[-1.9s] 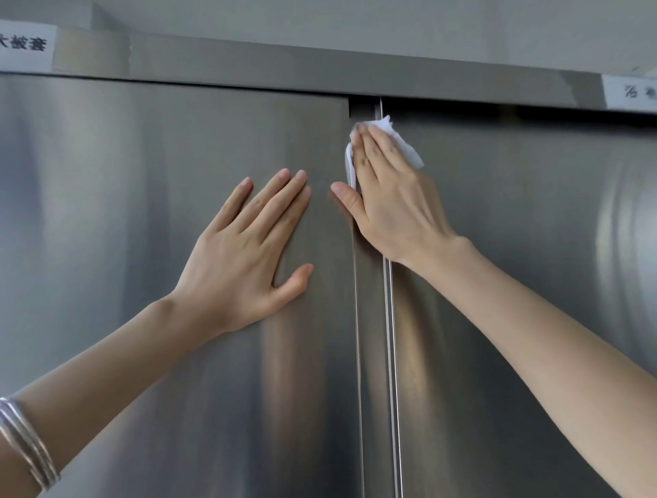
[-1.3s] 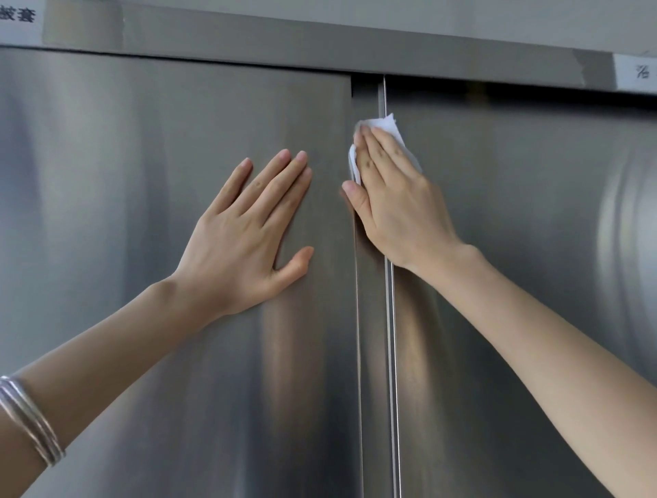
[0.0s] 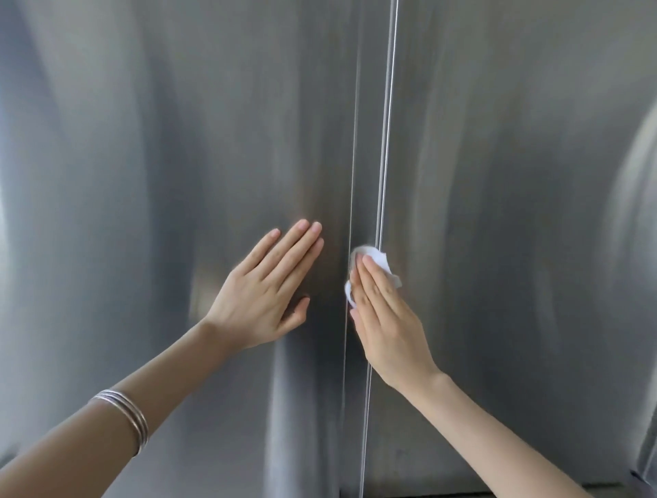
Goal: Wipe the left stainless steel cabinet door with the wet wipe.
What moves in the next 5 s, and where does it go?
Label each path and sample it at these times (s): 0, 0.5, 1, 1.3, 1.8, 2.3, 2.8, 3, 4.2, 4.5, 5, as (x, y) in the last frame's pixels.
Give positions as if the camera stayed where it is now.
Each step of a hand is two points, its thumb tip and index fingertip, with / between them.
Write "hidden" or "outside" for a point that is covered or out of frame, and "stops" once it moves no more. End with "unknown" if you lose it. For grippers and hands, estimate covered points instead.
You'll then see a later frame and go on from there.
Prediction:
white wet wipe: (372, 269) (371, 302) (363, 356) (366, 321) (358, 406) (356, 411) (352, 456) (358, 414) (453, 421) (526, 366) outside
left hand: (304, 288)/(316, 231) (305, 286)/(316, 231) (302, 287)/(315, 231) (303, 287)/(316, 231) (319, 357)/(340, 316) (316, 357)/(338, 314) (313, 362)/(340, 317) (311, 361)/(340, 316) (347, 369)/(378, 332) (425, 348)/(451, 311) (570, 301)/(591, 258)
right hand: (358, 296)/(361, 264) (373, 318)/(365, 286) (365, 372)/(354, 346) (368, 338)/(362, 310) (360, 403)/(353, 387) (353, 420)/(351, 407) (358, 450)/(347, 460) (356, 413)/(352, 414) (468, 424)/(447, 423) (537, 372)/(520, 367) outside

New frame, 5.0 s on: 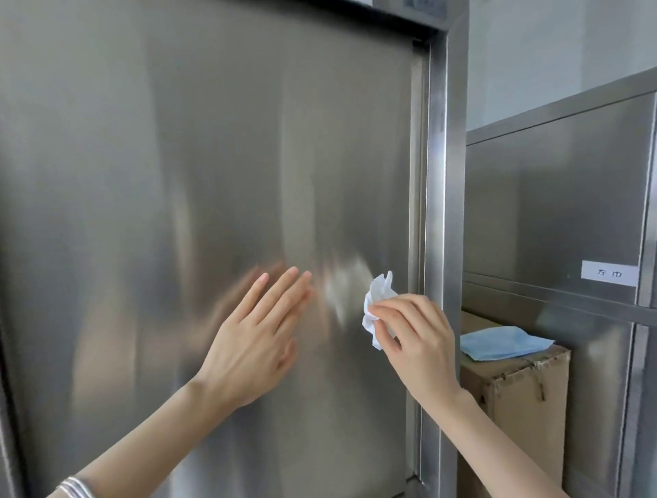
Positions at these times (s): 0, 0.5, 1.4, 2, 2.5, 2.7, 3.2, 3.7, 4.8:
white wet wipe: (378, 306) (427, 241) (394, 211) (353, 178) (352, 126) (354, 92) (365, 76) (362, 64) (362, 119)
stainless steel sliding cabinet door: (226, 267) (262, 242) (285, 230) (243, 209) (258, 193) stops
left hand: (285, 336)/(302, 287) (369, 263)/(371, 225) (359, 222)/(357, 176) (318, 196)/(320, 150) (318, 198)/(318, 153) (319, 198)/(319, 153) (314, 191)/(303, 140) stops
right hand: (389, 308)/(377, 311) (439, 237)/(430, 237) (398, 208)/(392, 204) (359, 194)/(356, 173) (357, 156)/(354, 125) (355, 114)/(355, 95) (337, 114)/(353, 75) (334, 105)/(354, 64) (338, 154)/(349, 125)

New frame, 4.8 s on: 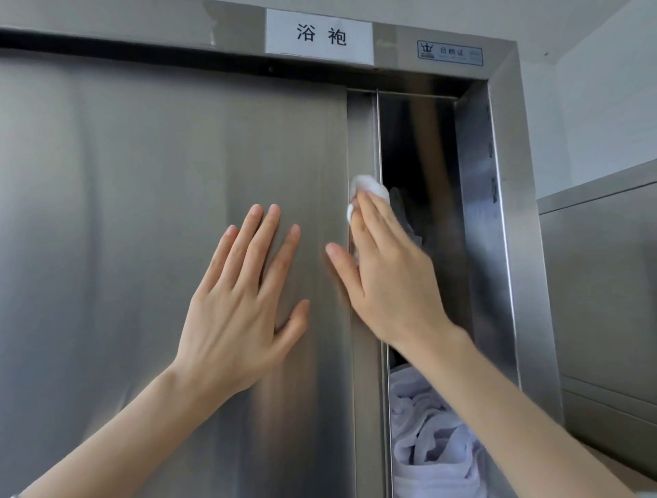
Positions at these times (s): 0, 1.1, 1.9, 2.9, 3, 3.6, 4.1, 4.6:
white wet wipe: (366, 195) (374, 431) outside outside outside outside outside outside
stainless steel sliding cabinet door: (180, 308) (180, 308) (180, 308) (180, 308) (180, 308) (200, 463) (248, 426) (289, 403)
left hand: (301, 293)/(288, 225) (296, 486)/(303, 410) (299, 492)/(303, 409) outside outside outside outside outside
right hand: (330, 242)/(355, 202) (362, 482)/(364, 436) outside outside outside outside outside outside

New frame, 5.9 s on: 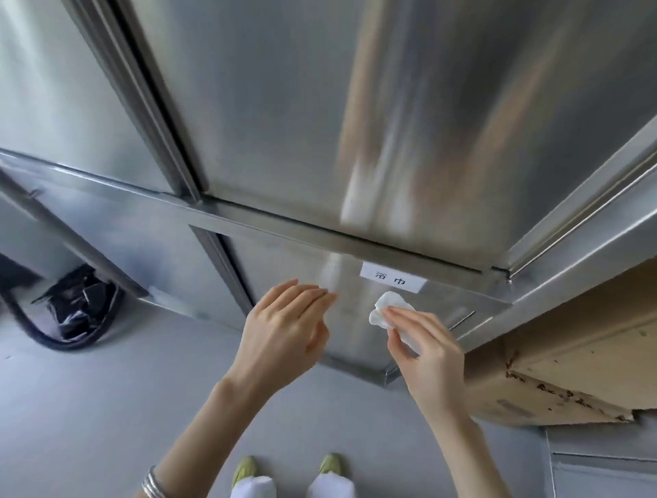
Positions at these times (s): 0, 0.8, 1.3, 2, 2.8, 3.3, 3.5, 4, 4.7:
white wet wipe: (389, 311) (29, 414) outside outside outside outside outside outside outside
left hand: (314, 315)/(330, 300) outside outside outside outside outside (12, 194)/outside (17, 194)/outside (9, 195)/outside
right hand: (397, 325)/(388, 310) (43, 432)/(17, 419) outside outside outside outside outside outside (7, 185)/(4, 168)

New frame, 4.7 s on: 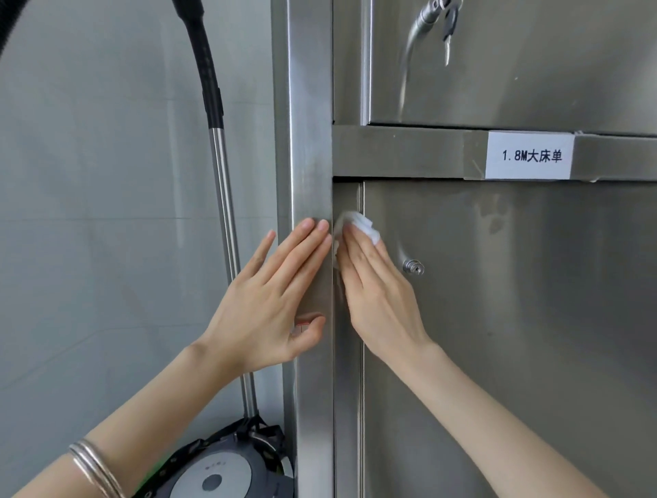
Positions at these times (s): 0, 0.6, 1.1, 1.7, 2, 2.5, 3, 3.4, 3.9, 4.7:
white wet wipe: (356, 229) (357, 220) (355, 336) (356, 430) (355, 462) outside outside outside outside outside
left hand: (317, 309)/(323, 234) (308, 311)/(322, 235) (311, 312)/(324, 234) (329, 390)/(345, 354) (332, 398)/(347, 366) (338, 446)/(349, 405) (335, 483)/(352, 455) (335, 484)/(351, 455) (336, 491)/(339, 460) outside/(338, 479)
right hand: (359, 264)/(349, 236) (362, 253)/(349, 229) (359, 368)/(346, 343) (360, 458)/(345, 439) (354, 490)/(343, 472) outside outside outside outside outside

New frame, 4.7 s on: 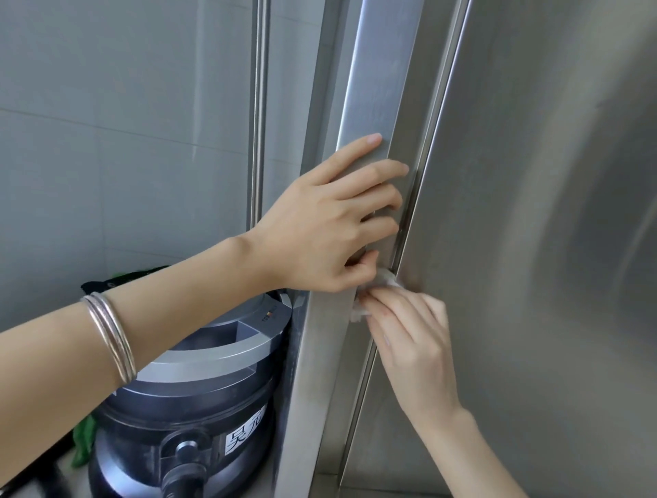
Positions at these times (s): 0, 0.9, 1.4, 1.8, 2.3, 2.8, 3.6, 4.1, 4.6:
white wet wipe: (375, 287) (368, 318) (355, 372) (350, 389) (335, 446) (337, 436) (623, 444) outside outside
left hand: (373, 240)/(374, 226) (366, 261)/(374, 251) (358, 287)/(359, 266) (352, 314)/(346, 296) (351, 313)/(344, 296) (349, 313)/(343, 296) (563, 325)/(571, 312) outside outside
right hand: (376, 302)/(367, 298) (368, 331)/(361, 325) (352, 385)/(346, 385) (350, 393)/(341, 403) (343, 438)/(334, 468) (343, 433)/(335, 456) (622, 452)/(606, 438) outside outside

